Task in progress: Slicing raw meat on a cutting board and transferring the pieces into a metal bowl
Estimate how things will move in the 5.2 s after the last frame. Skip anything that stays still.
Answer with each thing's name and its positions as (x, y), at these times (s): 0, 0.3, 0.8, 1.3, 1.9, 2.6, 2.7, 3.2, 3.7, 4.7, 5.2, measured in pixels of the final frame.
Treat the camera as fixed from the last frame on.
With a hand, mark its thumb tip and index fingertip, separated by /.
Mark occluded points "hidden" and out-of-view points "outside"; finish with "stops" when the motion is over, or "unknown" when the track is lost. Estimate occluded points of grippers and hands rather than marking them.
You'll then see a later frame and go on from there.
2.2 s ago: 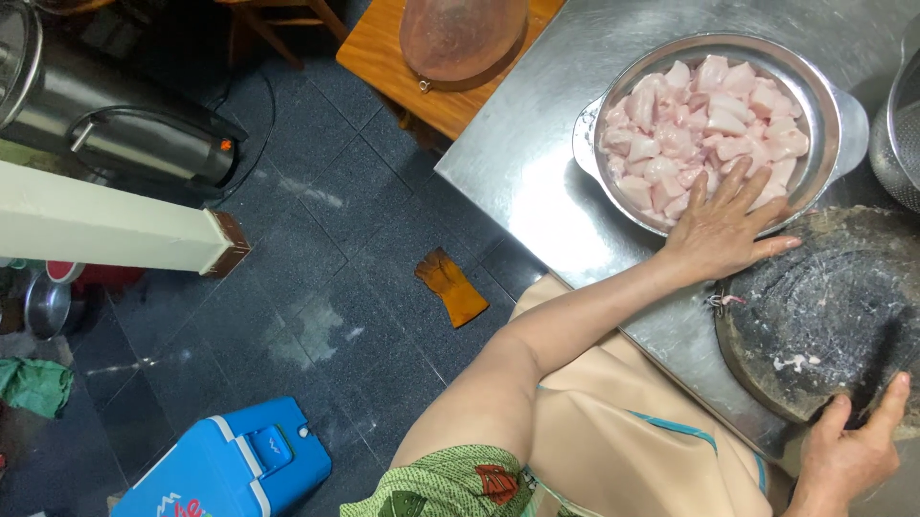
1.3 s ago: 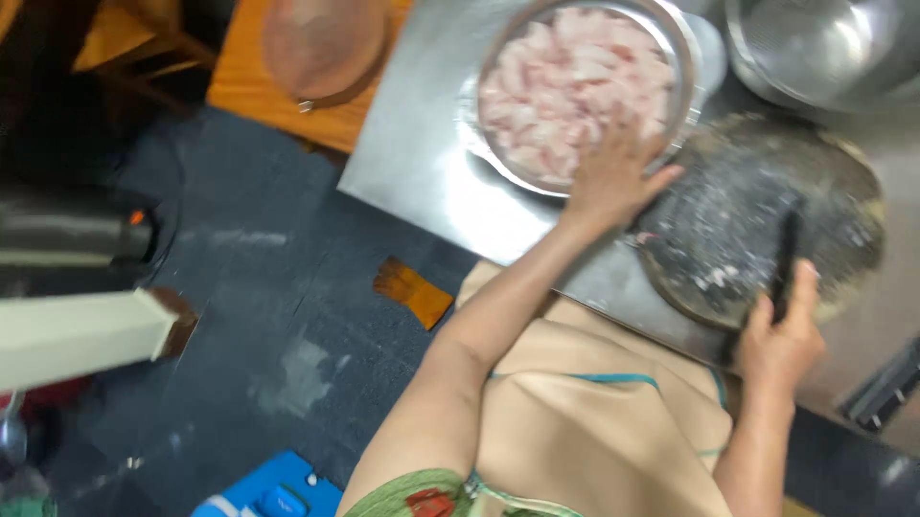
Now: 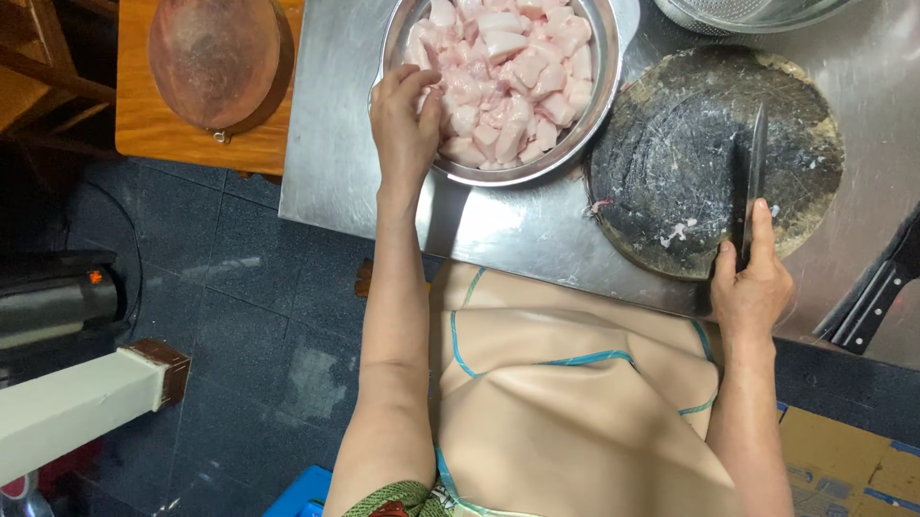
left hand: (434, 93)/(439, 76) (457, 94)/(451, 98) (484, 97)/(489, 103) (409, 51)/(404, 15) (446, 71)/(417, 75) (456, 78)/(439, 75) (457, 78)/(446, 70) (495, 57)/(505, 33) (486, 55)/(488, 59) (593, 109)/(593, 97) (592, 111)/(591, 100)

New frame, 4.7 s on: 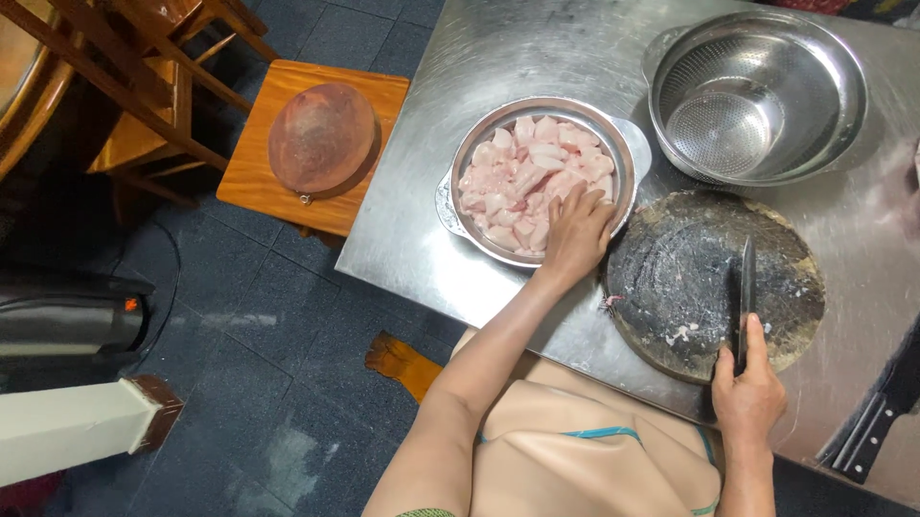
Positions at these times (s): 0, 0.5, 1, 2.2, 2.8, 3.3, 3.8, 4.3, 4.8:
left hand: (612, 223)/(613, 214) (612, 225)/(612, 217) (608, 228)/(610, 217) (596, 226)/(602, 218) (600, 226)/(606, 217) (566, 196)/(570, 188) (500, 163)/(503, 159) (522, 196)/(518, 186) (502, 173)/(507, 167)

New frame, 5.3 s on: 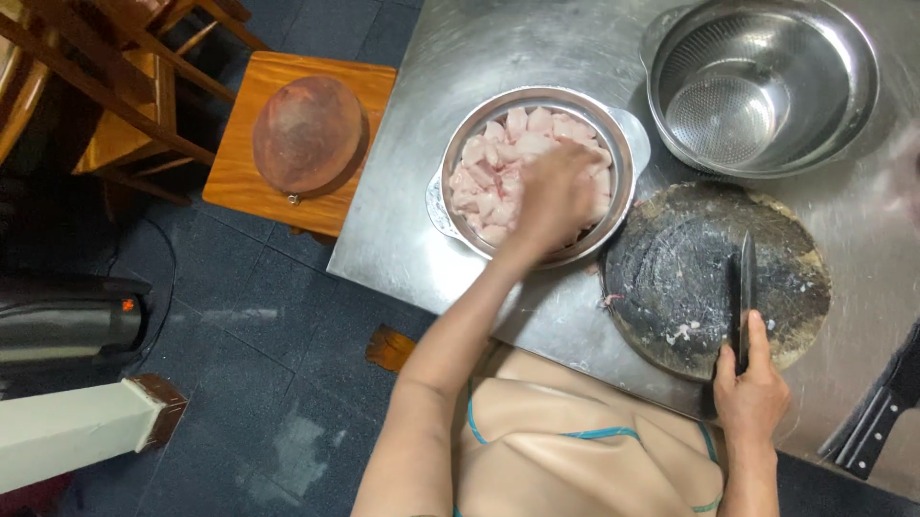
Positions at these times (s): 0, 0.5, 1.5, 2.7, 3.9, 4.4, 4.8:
left hand: (592, 178)/(605, 160) (639, 213)/(649, 169) (636, 208)/(639, 168) (645, 201)/(648, 166) (646, 198)/(648, 162) (645, 197)/(648, 163) (638, 203)/(646, 167)
right hand: (728, 349)/(757, 313) (727, 346)/(758, 311) (718, 338)/(735, 314) (636, 341)/(631, 312) (649, 340)/(630, 315) (651, 343)/(629, 319) (637, 349)/(622, 324)

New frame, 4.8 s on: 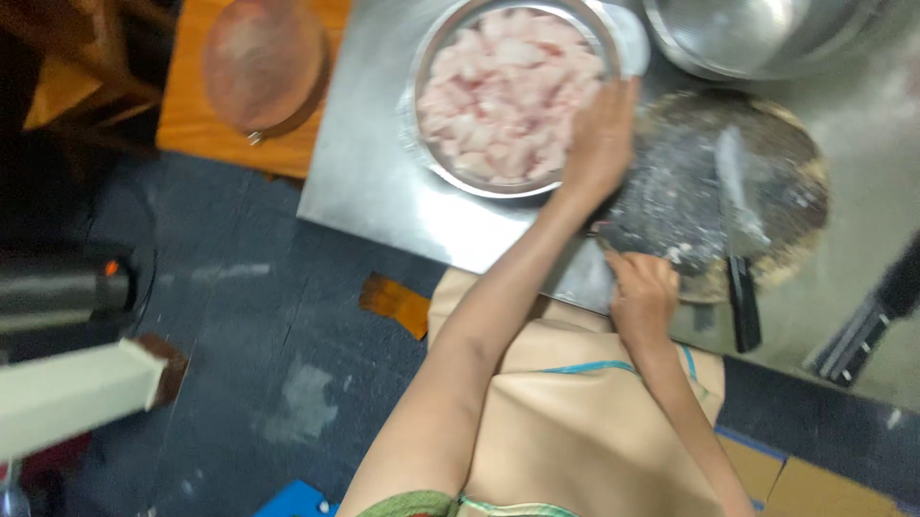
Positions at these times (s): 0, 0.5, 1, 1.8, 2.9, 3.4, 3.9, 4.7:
left hand: (625, 123)/(634, 81) (611, 134)/(624, 83) (610, 130)/(622, 80) (607, 133)/(621, 82) (610, 139)/(622, 82) (610, 138)/(621, 81) stops
right hand: (622, 280)/(607, 256) (609, 274)/(601, 256) (611, 271)/(599, 255) (613, 270)/(601, 255) (609, 271)/(598, 258) (612, 273)/(598, 257) (612, 274)/(598, 258) (740, 288)/(758, 262)

